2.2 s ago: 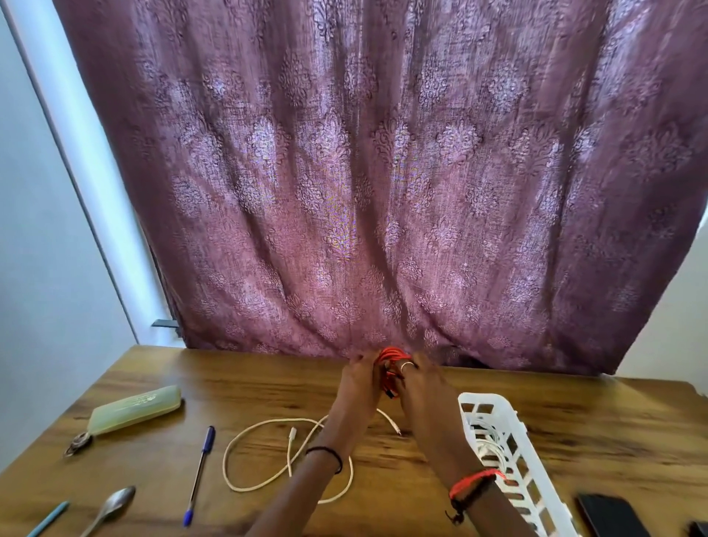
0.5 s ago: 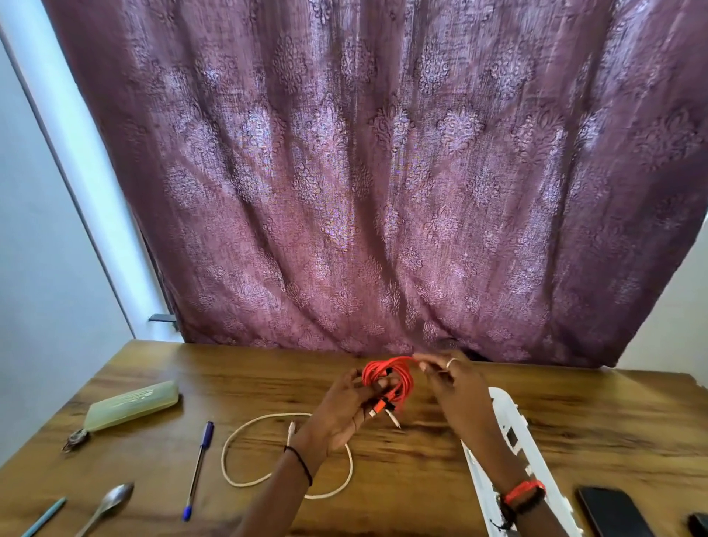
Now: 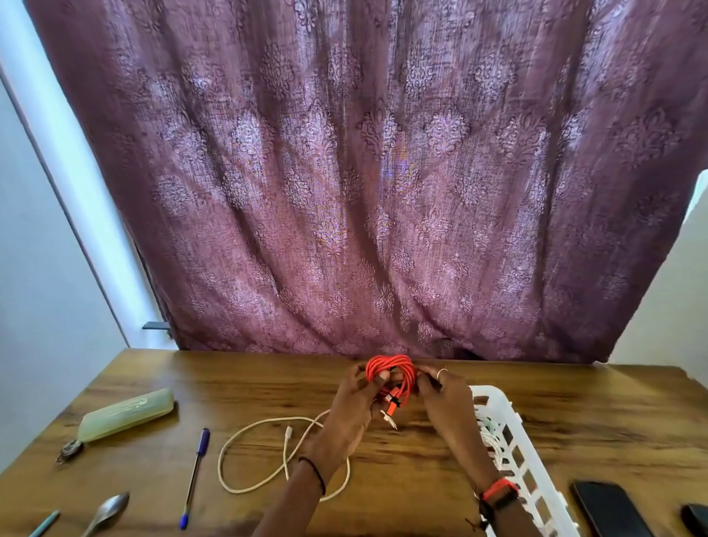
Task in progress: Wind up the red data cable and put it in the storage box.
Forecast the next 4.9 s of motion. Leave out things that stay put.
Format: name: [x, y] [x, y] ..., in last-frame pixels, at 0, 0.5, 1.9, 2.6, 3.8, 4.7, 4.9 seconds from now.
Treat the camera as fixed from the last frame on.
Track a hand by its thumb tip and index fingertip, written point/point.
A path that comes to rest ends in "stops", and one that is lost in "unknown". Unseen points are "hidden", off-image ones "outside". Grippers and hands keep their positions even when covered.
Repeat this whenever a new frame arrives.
red data cable: [392, 376] [391, 377] [386, 373] [409, 407] [517, 475] [499, 491] [499, 491]
left hand: [388, 376]/[387, 368] [387, 374]/[388, 370] [390, 387]/[398, 387] [399, 396]/[403, 395] [491, 456]/[474, 431] [480, 461]/[463, 429] [479, 461]/[462, 430]
right hand: [417, 373]/[410, 370] [402, 380]/[407, 365] [401, 381]/[405, 367] [413, 392]/[413, 375] [536, 457]/[533, 467] [507, 471]/[503, 463] [510, 471]/[506, 465]

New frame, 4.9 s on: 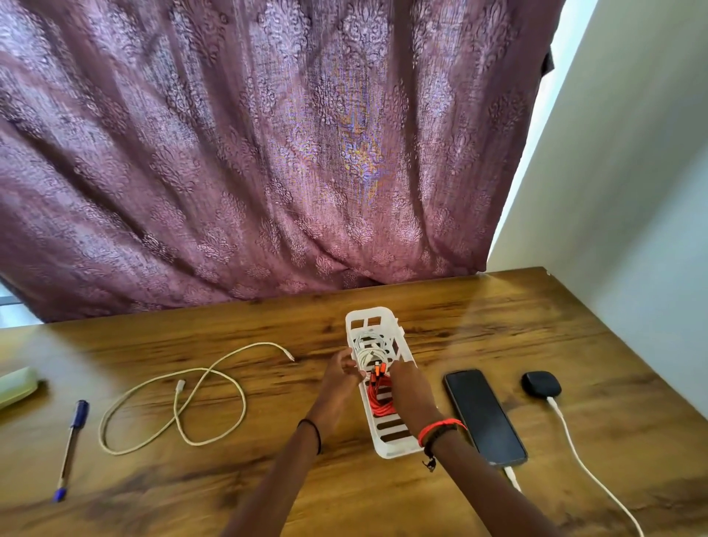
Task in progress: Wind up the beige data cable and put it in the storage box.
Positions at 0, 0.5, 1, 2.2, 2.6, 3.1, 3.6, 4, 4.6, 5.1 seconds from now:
beige data cable: [185, 401] [185, 401] [193, 400] [219, 370] [212, 370] [233, 359] [262, 373] [288, 349] [278, 308] [242, 315]
left hand: [363, 374]/[352, 350] [332, 364]/[330, 353] [183, 395]/[170, 400] [162, 274]/[181, 284] [171, 248]/[211, 246] [174, 200]/[192, 178] [192, 193]/[201, 185] [225, 238]/[233, 251] [191, 229]/[199, 233] [154, 196]/[202, 183]
right hand: [389, 378]/[388, 373] [414, 327]/[408, 334] [270, 377]/[261, 376] [226, 285]/[217, 276] [226, 249]/[219, 242] [226, 268]/[231, 264] [213, 289]/[220, 283] [248, 244]/[239, 234] [224, 220]/[213, 211] [227, 254]/[220, 245]

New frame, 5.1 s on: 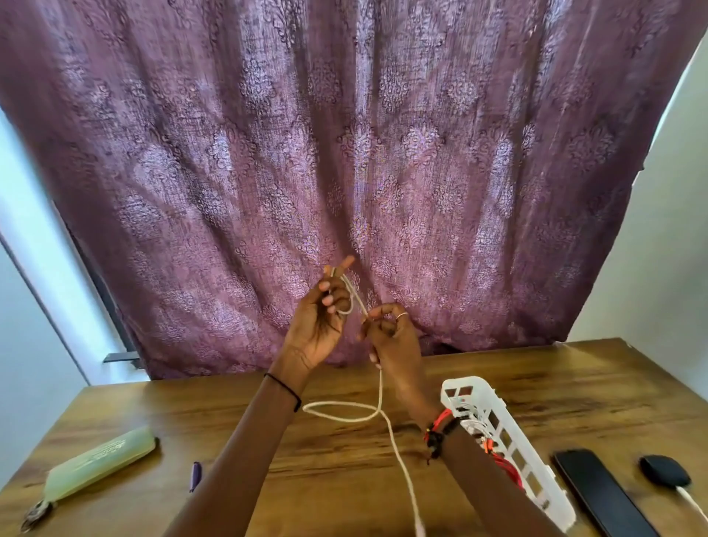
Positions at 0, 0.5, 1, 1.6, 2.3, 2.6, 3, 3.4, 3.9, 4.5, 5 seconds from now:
beige data cable: [378, 382] [360, 335] [367, 318] [355, 310] [333, 287] [348, 285] [358, 311] [360, 330] [359, 325] [335, 310] [350, 334]
left hand: [341, 278]/[359, 264] [356, 269]/[368, 262] [365, 310]/[360, 329] [354, 286]/[379, 292] [334, 267]/[341, 252] [356, 293]/[358, 293] [361, 311]/[366, 322] [366, 313]/[378, 322] [360, 313]/[376, 297] [333, 294]/[343, 281] [357, 343]/[364, 354]
right hand: [371, 325]/[373, 317] [350, 337]/[351, 335] [379, 321]/[375, 316] [374, 292]/[364, 283] [348, 337]/[344, 324] [353, 341]/[354, 325] [383, 311]/[372, 306] [378, 302]/[376, 294] [375, 312]/[372, 302] [353, 360]/[348, 363] [391, 346]/[366, 336]

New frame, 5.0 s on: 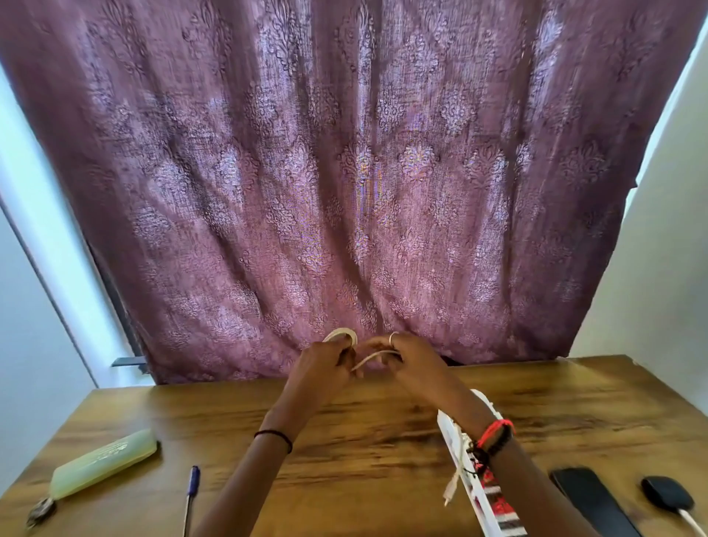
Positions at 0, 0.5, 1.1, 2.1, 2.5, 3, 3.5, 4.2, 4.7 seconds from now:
beige data cable: [345, 343] [366, 368] [361, 414] [366, 404] [399, 396] [374, 368] [387, 373] [409, 384] [396, 395]
left hand: [352, 352]/[358, 363] [362, 376]/[377, 381] [362, 401]/[382, 405] [358, 381]/[373, 393] [389, 375]/[403, 385] [366, 352]/[379, 356] [378, 359]/[394, 365] [400, 372]/[410, 380] [387, 373]/[398, 384]
right hand: [384, 356]/[360, 345] [380, 358]/[379, 350] [369, 409]/[371, 370] [377, 401]/[380, 363] [393, 403]/[403, 363] [440, 379]/[436, 377] [392, 367]/[404, 374] [407, 382]/[410, 378] [416, 388]/[415, 392]

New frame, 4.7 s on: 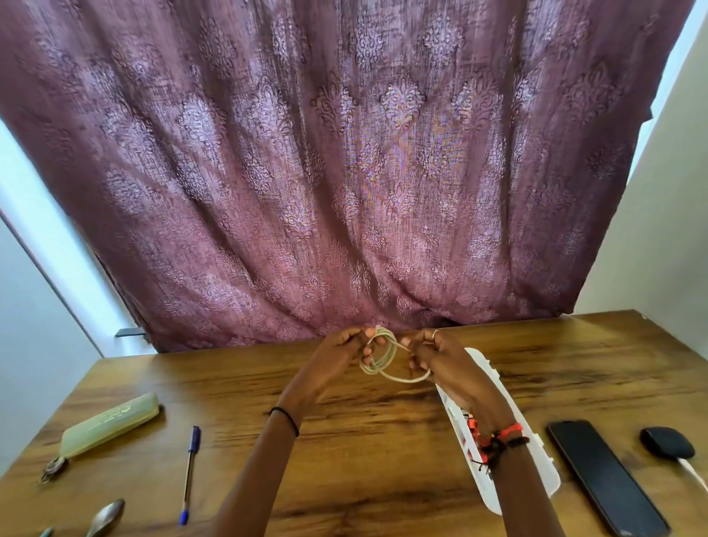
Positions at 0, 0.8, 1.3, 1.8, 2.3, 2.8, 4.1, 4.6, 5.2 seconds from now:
beige data cable: [383, 353] [375, 337] [376, 338] [370, 339] [383, 341] [378, 334] [376, 336] [372, 341] [360, 345]
left hand: [373, 331]/[385, 342] [358, 324]/[375, 321] [362, 331]/[379, 328] [361, 337]/[370, 336] [371, 343]/[377, 337] [378, 341]/[371, 343] [377, 352]/[382, 348] [377, 361]/[382, 350] [353, 353]/[361, 350]
right hand: [404, 345]/[403, 349] [400, 328]/[401, 328] [379, 324]/[389, 333] [376, 336]/[387, 322] [388, 342]/[386, 333] [396, 336]/[396, 326] [397, 336]/[405, 328] [382, 337]/[399, 331] [363, 340]/[375, 313]

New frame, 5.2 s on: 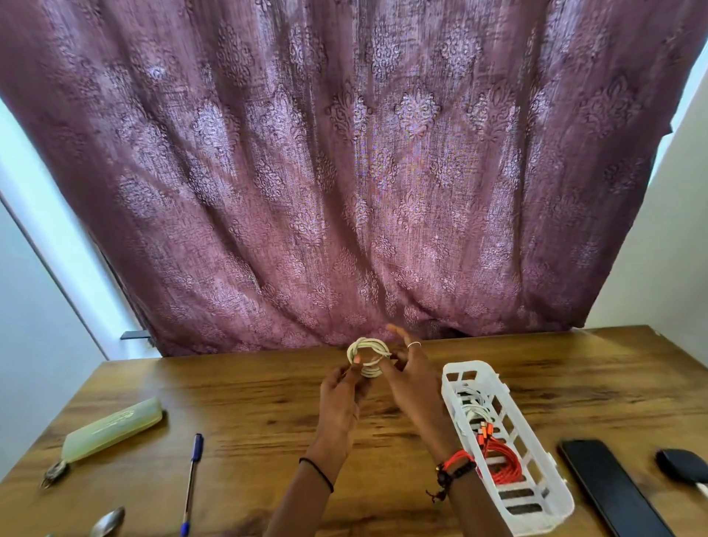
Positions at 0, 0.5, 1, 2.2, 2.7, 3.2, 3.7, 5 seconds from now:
beige data cable: [368, 357] [382, 363] [381, 362] [369, 367] [374, 364] [374, 348] [380, 359] [380, 378]
left hand: [362, 364]/[369, 361] [374, 373]/[383, 367] [371, 373]/[377, 368] [386, 380]/[394, 376] [374, 366]/[381, 365] [370, 355]/[375, 343] [377, 360]/[374, 343] [372, 367]/[381, 347]
right hand: [373, 352]/[385, 324] [382, 360]/[380, 335] [384, 376]/[385, 345] [379, 356]/[383, 345] [385, 355]/[375, 355] [371, 354]/[386, 336] [381, 354]/[380, 341] [383, 373]/[383, 351]

